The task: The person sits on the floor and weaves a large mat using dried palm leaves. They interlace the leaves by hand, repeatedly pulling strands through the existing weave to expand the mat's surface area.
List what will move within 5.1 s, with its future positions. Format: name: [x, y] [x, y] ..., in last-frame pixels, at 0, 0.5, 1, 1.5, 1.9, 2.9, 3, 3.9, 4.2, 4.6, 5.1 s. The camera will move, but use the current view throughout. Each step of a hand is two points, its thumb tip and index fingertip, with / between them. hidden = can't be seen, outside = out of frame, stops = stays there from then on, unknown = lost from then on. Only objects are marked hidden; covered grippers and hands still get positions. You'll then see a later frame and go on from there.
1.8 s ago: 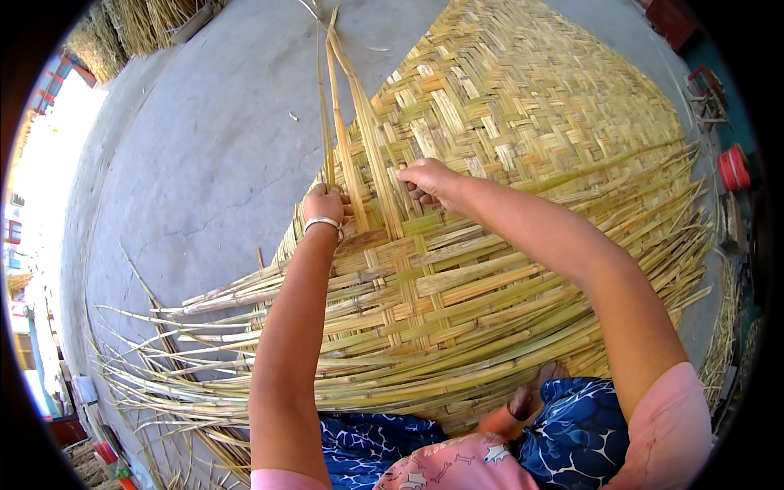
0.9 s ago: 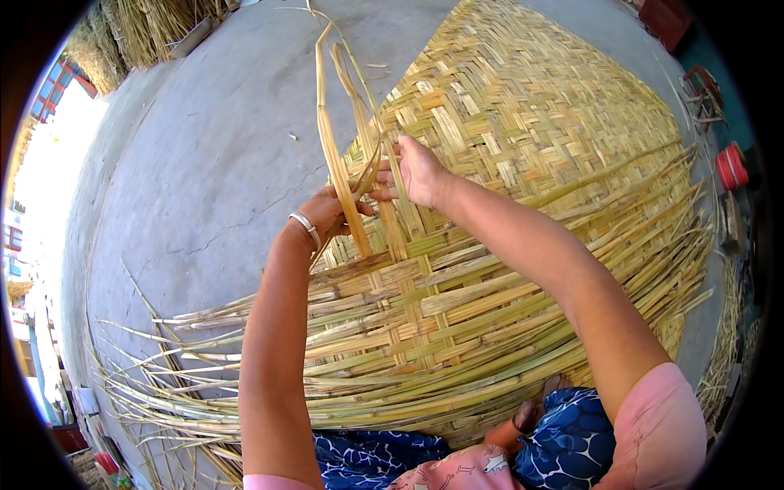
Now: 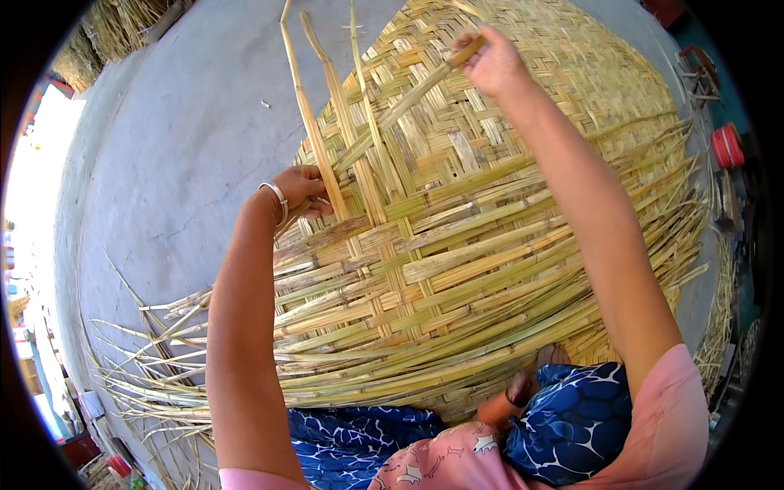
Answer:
long olive-green leaf strip: [399, 109] [493, 117] [514, 114] [506, 124] [516, 108] [513, 125] [516, 120] [430, 158] [406, 170] [411, 187] [410, 193]
left hand: [327, 182]/[334, 184] [314, 191]/[308, 199] [293, 205]/[287, 207] [283, 202]/[276, 205] [294, 198]/[287, 211] [294, 196]/[285, 214] [294, 196]/[284, 214] [307, 197]/[293, 204] [310, 205]/[299, 212] [317, 220]/[305, 220] [380, 225]/[361, 198]
right hand: [477, 29]/[468, 35] [630, 74]/[617, 63] [596, 86]/[602, 88] [555, 98]/[549, 96] [558, 95]/[552, 92] [555, 110]/[548, 104] [561, 106]/[555, 98] [438, 157]/[447, 151] [420, 162]/[433, 157] [427, 179]/[438, 175] [418, 178]/[430, 175]

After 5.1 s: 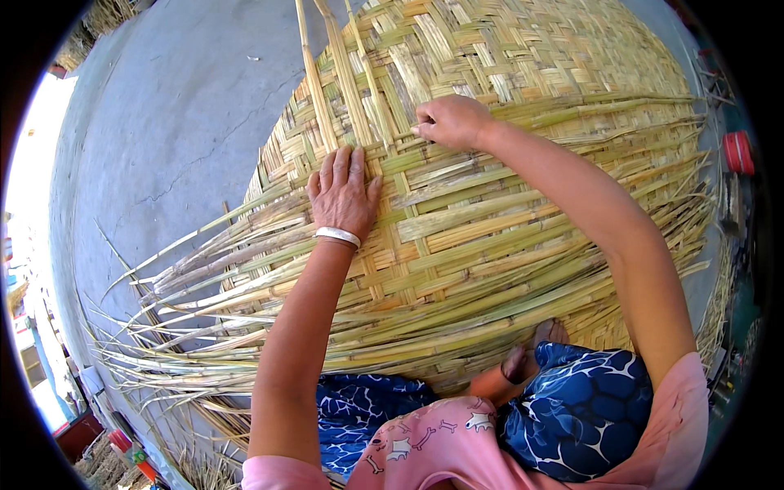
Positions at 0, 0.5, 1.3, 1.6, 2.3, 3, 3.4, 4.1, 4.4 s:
long olive-green leaf strip: [410, 146] [407, 156] [404, 151] [409, 150] [407, 143] [383, 154] stops
thin pale green leaf strip: [372, 86] [372, 86] [372, 86] [374, 87] [373, 78] [369, 87] [371, 91] [335, 101] [381, 88]
left hand: [376, 179]/[357, 150] [372, 178]/[363, 155] [370, 174]/[363, 155] [364, 166]/[360, 149] [373, 134]/[376, 135] [361, 174]/[359, 173] [364, 174]/[361, 173] [368, 175]/[360, 175] [376, 181]/[364, 179]
right hand: [420, 131]/[433, 128] [422, 141]/[427, 136] [413, 127]/[417, 113] [370, 117]/[386, 119] [374, 119]/[385, 116] [381, 135]/[384, 130] [389, 133]/[393, 124] [374, 135]/[368, 126] [385, 129]/[384, 121]

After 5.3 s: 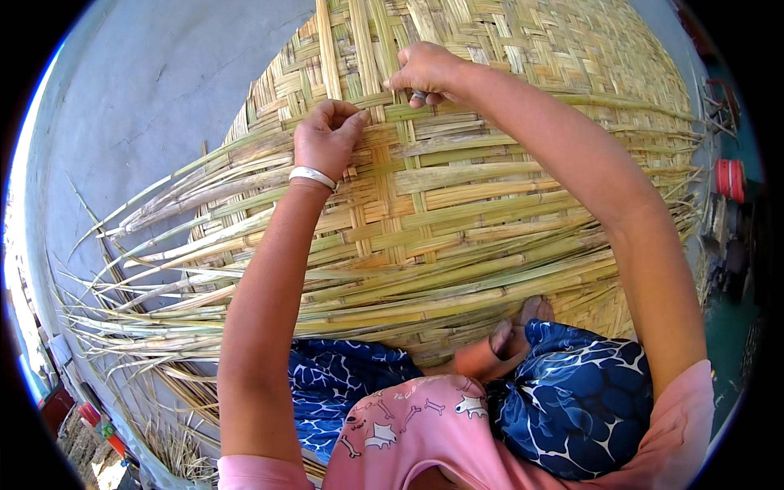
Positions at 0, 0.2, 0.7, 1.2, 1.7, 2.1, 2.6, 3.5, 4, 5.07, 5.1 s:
thin pale green leaf strip: [388, 43] [393, 44] [396, 45] [391, 49] [392, 54] [395, 45] [386, 39] [384, 42] [370, 44] [384, 49] [385, 49]
left hand: [365, 115]/[357, 115] [358, 109]/[352, 112] [374, 127]/[365, 129] [378, 135]/[367, 134] [387, 137]/[366, 135] [394, 138]/[366, 130] [382, 148]/[361, 139] [393, 138]/[367, 137] [394, 138]/[369, 134] [398, 131]/[363, 125] [397, 131]/[363, 126]
right hand: [387, 84]/[399, 81] [392, 83]/[404, 87] [396, 90]/[404, 92] [394, 93]/[404, 95] [393, 95]/[404, 95] [388, 98]/[400, 97] [387, 104]/[396, 103] [392, 104]/[394, 99] [406, 102]/[404, 98] [398, 104]/[396, 96] [397, 104]/[396, 96]

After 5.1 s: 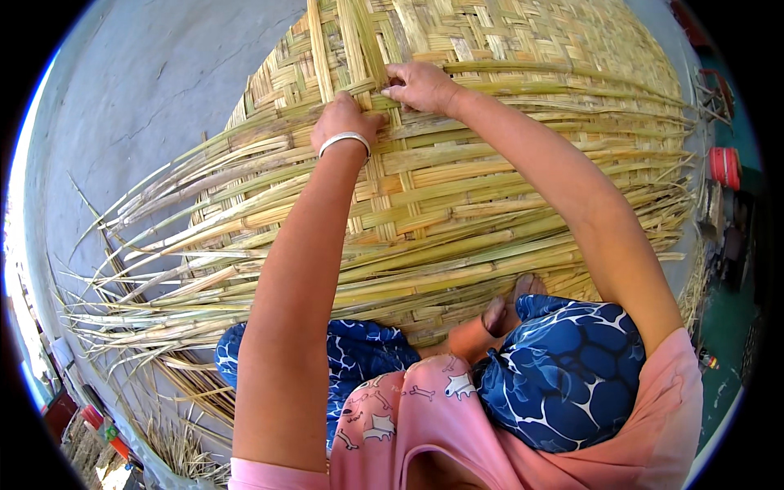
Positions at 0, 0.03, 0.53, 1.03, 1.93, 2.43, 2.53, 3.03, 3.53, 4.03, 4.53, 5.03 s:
long olive-green leaf strip: [366, 86] [366, 86] [366, 87] [366, 86] [362, 82] [362, 87] [367, 87] [374, 84] [392, 91] [391, 95] [379, 92] [407, 85]
thin pale green leaf strip: [370, 43] [370, 43] [371, 47] [370, 48] [366, 45] [350, 47] [362, 44] [379, 42] [374, 37] stops
left hand: [385, 119]/[353, 115] [384, 119]/[352, 115] [385, 119]/[351, 114] [387, 119]/[354, 111] [380, 128]/[360, 120] [376, 142]/[363, 125] [383, 149]/[367, 128] [379, 136]/[359, 103] [382, 114]/[357, 87] [375, 124]/[361, 96] [374, 119]/[360, 90] [381, 206]/[363, 173]
right hand: [384, 94]/[383, 86] [384, 94]/[383, 87] [383, 95]/[383, 90] [380, 94]/[385, 89] [378, 85]/[383, 81] [379, 85]/[382, 79] [382, 84]/[387, 77] [384, 84]/[395, 77] [414, 77]/[417, 73] [419, 83]/[411, 75] [401, 103]/[384, 90] [470, 252]/[456, 231]

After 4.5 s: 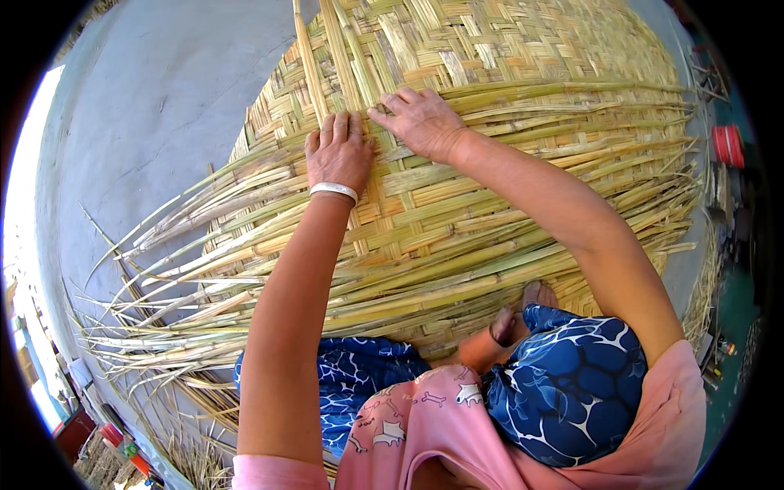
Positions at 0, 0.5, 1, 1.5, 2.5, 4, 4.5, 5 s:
long olive-green leaf strip: [372, 113] [553, 100] stops
long yellow-green leaf strip: hidden hidden [437, 291] [472, 294] [604, 230] [625, 128] [485, 196] [639, 138]
left hand: [370, 140]/[354, 112] [384, 226]/[364, 194] [384, 312]/[377, 293] [384, 304]/[365, 310] [528, 290]/[530, 247] [286, 239]/[301, 217] [206, 274]/[215, 266] [177, 308]/[184, 323]
right hand: [395, 121]/[378, 110] [472, 266]/[457, 247] [501, 299]/[492, 286] [535, 299]/[525, 289] [559, 258]/[566, 230] unknown

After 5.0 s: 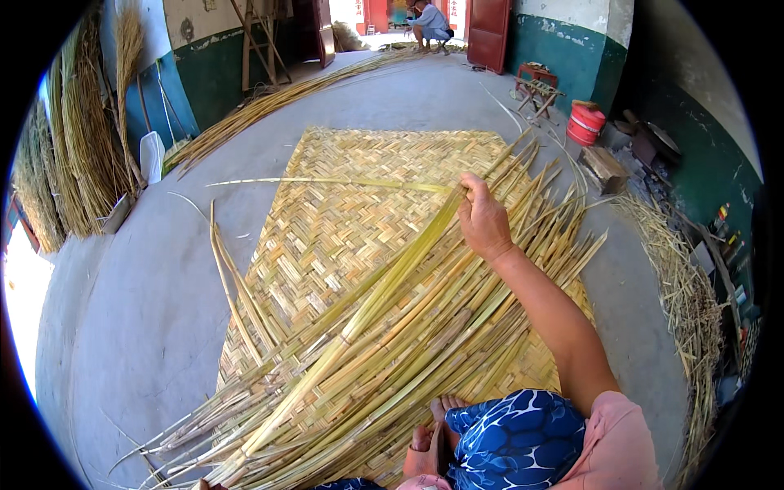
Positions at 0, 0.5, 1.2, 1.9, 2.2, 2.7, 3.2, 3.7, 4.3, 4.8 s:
long yellow-green leaf strip: [394, 277] [400, 334] [443, 279] [440, 288] [443, 286] [427, 306] [318, 324] [293, 321] [295, 310] [290, 319]
left hand: [198, 480]/[204, 488] outside outside outside outside [192, 472]/[198, 472] [254, 387]/[259, 380] [271, 340]/[271, 336] [255, 311]/[254, 315] [235, 287]/[243, 293]
right hand: [456, 204]/[460, 182] [457, 255]/[448, 252] [511, 211]/[504, 201] [503, 232]/[499, 227] [500, 220]/[496, 207] [462, 251]/[452, 226] [331, 311]/[332, 297] [307, 319]/[307, 315] [311, 321]/[310, 318] [312, 328]/[312, 326]

